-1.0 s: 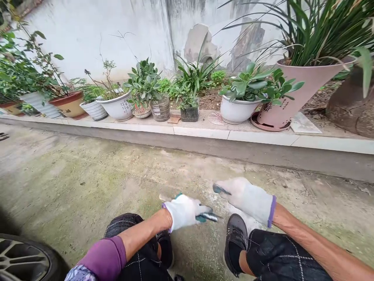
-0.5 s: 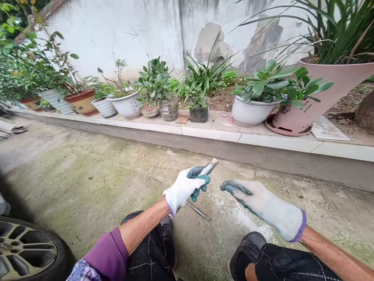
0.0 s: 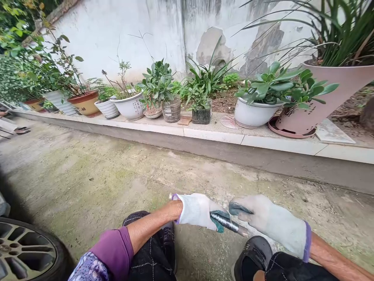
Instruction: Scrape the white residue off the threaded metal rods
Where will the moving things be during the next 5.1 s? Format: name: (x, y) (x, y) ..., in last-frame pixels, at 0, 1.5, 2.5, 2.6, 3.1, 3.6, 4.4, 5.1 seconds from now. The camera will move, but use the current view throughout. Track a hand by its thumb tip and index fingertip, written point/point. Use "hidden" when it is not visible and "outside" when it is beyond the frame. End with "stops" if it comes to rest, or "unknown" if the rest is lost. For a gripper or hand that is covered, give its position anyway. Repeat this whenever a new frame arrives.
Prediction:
metal rod with shiny threaded section: (210, 215) (203, 185) (212, 168) (212, 168) (222, 169) (221, 171) (234, 173) (232, 206)
right hand: (237, 210)/(236, 218) (232, 188)/(229, 191) (216, 181)/(216, 166) (216, 184)/(214, 167) (225, 186)/(223, 179) (227, 182)/(223, 170) (228, 178)/(224, 171) (233, 213)/(233, 213)

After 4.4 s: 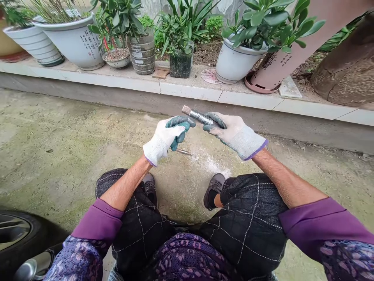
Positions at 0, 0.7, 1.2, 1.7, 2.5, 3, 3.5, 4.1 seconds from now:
metal rod with shiny threaded section: (210, 123) (205, 154) (207, 130) (207, 151) (208, 157) (212, 136) (208, 141) (213, 138)
left hand: (190, 128)/(194, 126) (183, 149)/(187, 150) (190, 134)/(194, 134) (186, 149)/(190, 150) (188, 146)/(191, 146) (195, 144)/(196, 145) (188, 141)/(190, 142) (193, 146)/(195, 147)
right hand: (205, 128)/(201, 123) (205, 159)/(206, 160) (201, 136)/(199, 135) (207, 155)/(207, 154) (207, 164)/(202, 161) (208, 142)/(205, 137) (201, 150)/(197, 142) (207, 146)/(203, 143)

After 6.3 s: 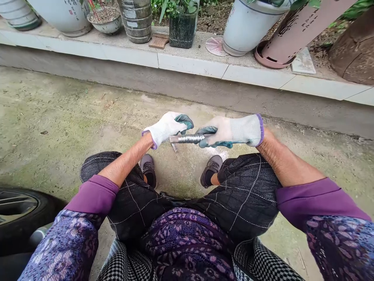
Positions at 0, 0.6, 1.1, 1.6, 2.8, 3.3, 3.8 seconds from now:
metal rod with shiny threaded section: (204, 138) (210, 116) (208, 136) (214, 119) (218, 120) (210, 134) (216, 120)
left hand: (187, 128)/(192, 128) (192, 129)/(197, 128) (187, 133)/(193, 133) (197, 126)/(202, 124) (198, 127)/(203, 126) (188, 131)/(194, 132) (196, 126)/(198, 128)
right hand: (200, 145)/(202, 146) (205, 123)/(206, 122) (205, 146)/(205, 143) (211, 125)/(212, 122) (212, 129)/(216, 127) (208, 145)/(208, 143) (212, 126)/(216, 125)

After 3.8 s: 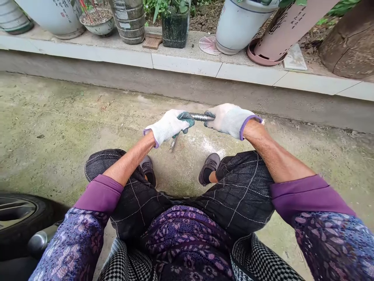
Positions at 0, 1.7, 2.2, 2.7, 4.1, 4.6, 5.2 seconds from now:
metal rod with shiny threaded section: (209, 118) hidden (208, 114) (205, 120) (195, 96) (168, 100) (181, 108)
left hand: (190, 124)/(192, 126) (181, 131)/(185, 132) (186, 123)/(191, 123) (189, 128)/(192, 127) (177, 107)/(179, 106) (184, 82)/(185, 91) (188, 87)/(199, 104)

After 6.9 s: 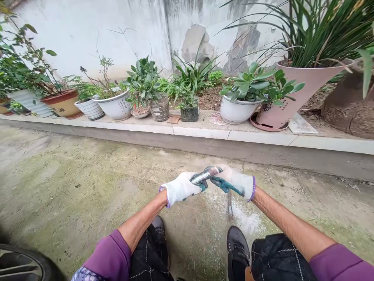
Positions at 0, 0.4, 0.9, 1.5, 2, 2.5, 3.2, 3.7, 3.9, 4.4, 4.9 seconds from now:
metal rod with shiny threaded section: (192, 181) (174, 186) (177, 176) (195, 175) (201, 198) (178, 180) (182, 177) (193, 170) (185, 176) (195, 175) (184, 175)
left hand: (204, 189)/(204, 188) (182, 188)/(185, 188) (187, 179)/(189, 177) (209, 181)/(210, 179) (203, 199)/(206, 200) (187, 181)/(189, 182) (192, 178)/(192, 178) (201, 175)/(204, 174) (193, 174)/(194, 175) (204, 183)/(208, 180) (190, 179)/(191, 177)
right hand: (208, 175)/(211, 179) (207, 186)/(206, 189) unknown

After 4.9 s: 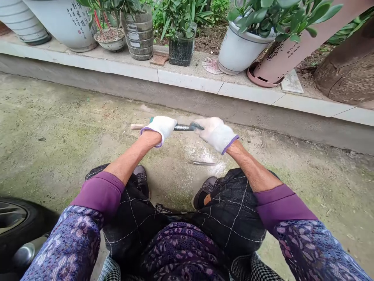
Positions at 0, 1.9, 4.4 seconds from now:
metal rod with shiny threaded section: (165, 127) (168, 134) (172, 124)
left hand: (171, 131)/(172, 129) (174, 136)/(175, 137) (179, 127)/(181, 121)
right hand: (195, 129)/(193, 130) (194, 129)/(191, 133) (185, 126)/(192, 128)

